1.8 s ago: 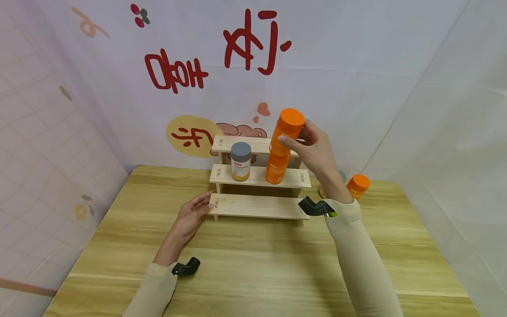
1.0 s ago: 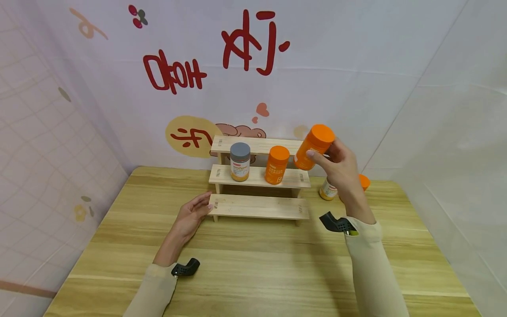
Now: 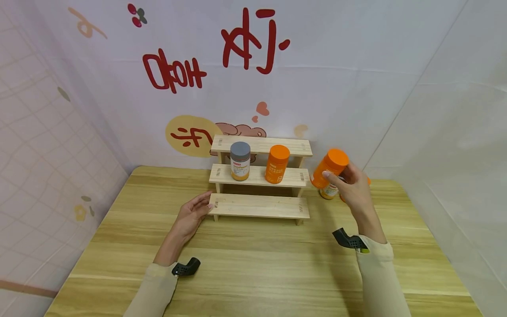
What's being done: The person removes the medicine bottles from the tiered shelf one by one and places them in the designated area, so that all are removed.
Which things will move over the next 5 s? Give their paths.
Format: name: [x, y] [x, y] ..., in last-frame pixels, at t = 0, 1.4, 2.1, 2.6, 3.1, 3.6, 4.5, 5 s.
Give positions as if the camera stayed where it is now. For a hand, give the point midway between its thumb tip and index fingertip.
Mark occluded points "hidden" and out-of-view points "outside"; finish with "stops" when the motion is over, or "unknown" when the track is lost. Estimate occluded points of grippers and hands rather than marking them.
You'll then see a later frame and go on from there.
orange medicine bottle: [330, 169] [336, 194] [339, 201] stops
right hand: [328, 166] [336, 193] [338, 200] [339, 200] [346, 193] [345, 183] [317, 173] [305, 170]

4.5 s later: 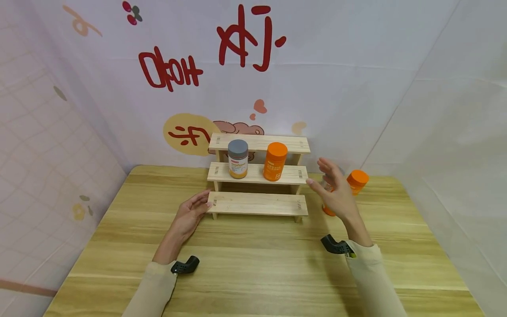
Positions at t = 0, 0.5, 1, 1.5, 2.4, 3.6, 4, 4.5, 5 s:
orange medicine bottle: [275, 162] [275, 162] [275, 162] [275, 162] [275, 162] [296, 172] [311, 175] [331, 175] [351, 178]
right hand: [315, 170] [303, 167] [291, 165] [279, 161] [270, 160] [293, 172] [307, 175] [329, 174] [349, 175]

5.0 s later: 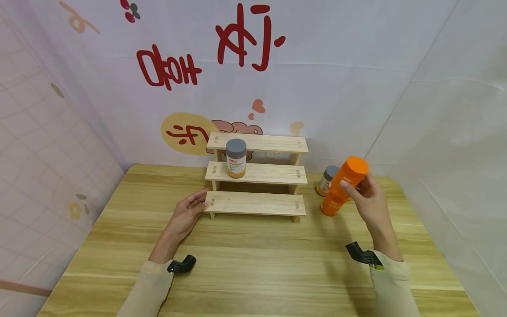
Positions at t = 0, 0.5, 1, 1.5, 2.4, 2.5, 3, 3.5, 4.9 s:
orange medicine bottle: [349, 178] [362, 179] [373, 184] [373, 191] [361, 204] stops
right hand: [347, 175] [360, 179] [372, 183] [372, 191] [361, 203] [361, 204] [363, 204] [372, 189] [328, 182]

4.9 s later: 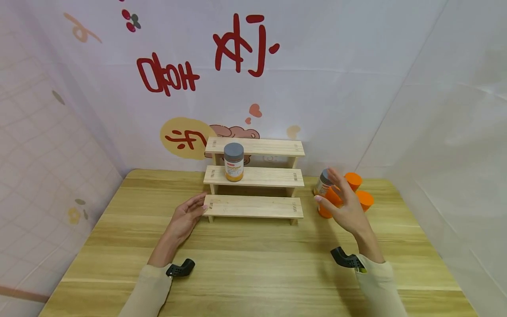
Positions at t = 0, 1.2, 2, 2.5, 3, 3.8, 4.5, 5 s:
gray-capped bottle with white label: [234, 162] [234, 162] [234, 162] [233, 161] [237, 163] [264, 170] [305, 181] [328, 199]
right hand: [324, 183] [271, 175] [241, 163] [232, 159] [233, 161] [262, 170] [304, 182] [329, 198]

